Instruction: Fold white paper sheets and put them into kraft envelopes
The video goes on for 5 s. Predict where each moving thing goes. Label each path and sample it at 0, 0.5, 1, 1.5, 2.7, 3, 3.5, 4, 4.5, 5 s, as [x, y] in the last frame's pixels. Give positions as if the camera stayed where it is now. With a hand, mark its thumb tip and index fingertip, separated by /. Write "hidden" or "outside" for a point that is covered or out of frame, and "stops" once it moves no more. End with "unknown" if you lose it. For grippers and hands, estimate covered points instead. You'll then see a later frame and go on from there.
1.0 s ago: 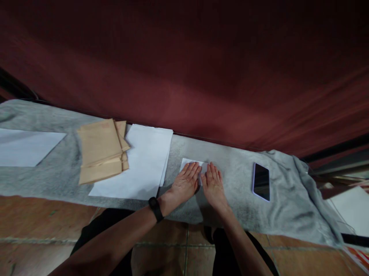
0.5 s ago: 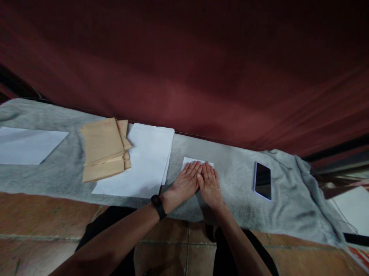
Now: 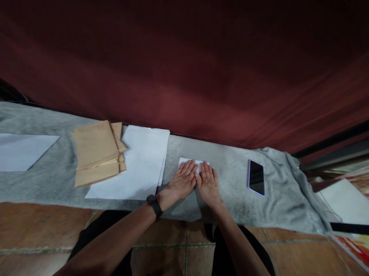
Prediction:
left hand: [193, 178]/[197, 166] [190, 172]/[188, 159] [191, 174]/[192, 162] [189, 178]/[193, 165] [189, 173]/[184, 160] [190, 173]/[188, 159] [204, 185]/[207, 173] [205, 177]/[205, 164] [197, 175]/[201, 163] [196, 175]/[192, 160]
right hand: [197, 176]/[201, 165] [203, 175]/[208, 164] [203, 175]/[205, 164] [195, 180]/[199, 167] [203, 177]/[208, 166] [205, 177]/[208, 166] [211, 176]/[207, 166] [210, 175]/[207, 166] [200, 175]/[202, 165] [203, 177]/[207, 165]

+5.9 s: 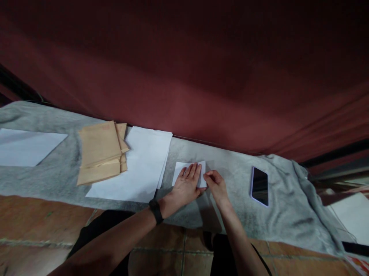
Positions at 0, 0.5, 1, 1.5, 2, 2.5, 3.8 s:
folded white paper: [190, 173] [196, 168] [196, 176] stops
left hand: [205, 184]/[200, 167] [188, 159]/[191, 159] [179, 175]/[186, 165] [189, 181]/[193, 169] [187, 186]/[193, 172] [187, 186]/[188, 170] [182, 184]/[185, 170]
right hand: [206, 174]/[205, 177] [207, 172]/[209, 165] [209, 175]/[211, 165] [202, 176]/[203, 166] [189, 185]/[194, 173] [196, 187]/[201, 173] [206, 188]/[209, 174]

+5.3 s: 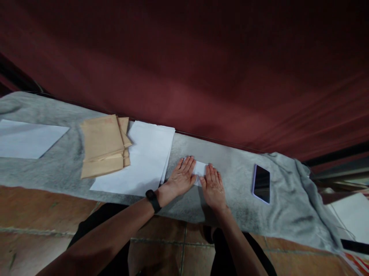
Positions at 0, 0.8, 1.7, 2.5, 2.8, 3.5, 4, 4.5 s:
left hand: [194, 175]/[195, 163] [190, 172]/[187, 158] [193, 177]/[196, 165] [194, 176]/[190, 160] [195, 177]/[188, 160] [188, 176]/[193, 164] [189, 175]/[190, 162] [190, 175]/[187, 160]
right hand: [202, 179]/[207, 167] [209, 179]/[214, 168] [197, 178]/[201, 166] [205, 179]/[213, 167] [210, 178]/[215, 168] [189, 177]/[193, 164] [195, 177]/[200, 166] [200, 178]/[208, 167]

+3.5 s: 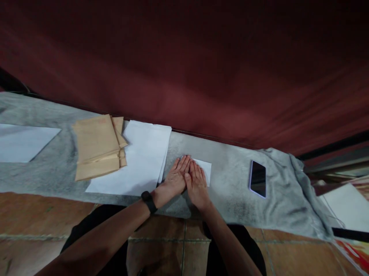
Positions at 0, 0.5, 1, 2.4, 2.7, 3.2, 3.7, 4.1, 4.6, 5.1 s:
left hand: [186, 174]/[191, 162] [187, 173]/[187, 160] [187, 173]/[184, 159] [189, 182]/[194, 173] [184, 177]/[192, 173] [189, 159]/[189, 156] [184, 162]/[190, 150] [183, 165]/[192, 159] [187, 166]/[192, 159] [190, 173]/[194, 160]
right hand: [187, 175]/[190, 163] [192, 175]/[197, 164] [198, 176]/[205, 165] [209, 176]/[212, 163] [211, 176]/[210, 166] [211, 170]/[209, 174] [214, 172]/[211, 175] [214, 175]/[212, 177] [215, 174]/[214, 175] [195, 174]/[198, 163]

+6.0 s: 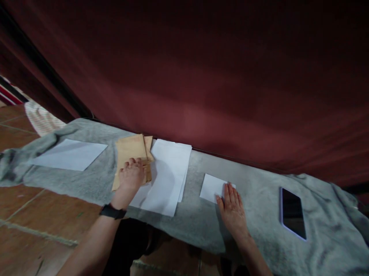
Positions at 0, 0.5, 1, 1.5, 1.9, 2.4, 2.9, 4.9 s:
folded white paper: [216, 190] [216, 190] [216, 190] [216, 190] [216, 190] [216, 190] [216, 190] [240, 175]
kraft envelope: [131, 153] [169, 170] [192, 181] [199, 188] [201, 186] [202, 187] [205, 190] [189, 173]
left hand: [143, 167]/[141, 163] [189, 182]/[191, 185] [211, 197]/[215, 176] [204, 206]/[216, 179] [208, 203]/[221, 182] [208, 203]/[223, 183] [205, 208]/[222, 187] [186, 186]/[193, 161]
right hand: [218, 200]/[225, 186] [211, 199]/[212, 184] [216, 194]/[210, 187] [223, 197]/[219, 195] [228, 195]/[231, 189] [229, 197]/[222, 191] [229, 192]/[222, 189] [248, 184]/[250, 187]

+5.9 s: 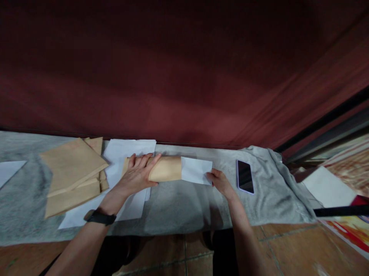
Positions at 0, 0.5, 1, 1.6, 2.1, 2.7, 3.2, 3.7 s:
kraft envelope: [153, 169] [159, 171] [168, 174] [169, 176] [170, 177] [170, 178] [170, 178] [184, 165]
left hand: [155, 180]/[159, 155] [161, 184]/[165, 157] [171, 190]/[176, 161] [175, 191]/[181, 163] [176, 192]/[183, 165] [177, 191]/[185, 167] [177, 190]/[186, 167] [179, 174]/[174, 153]

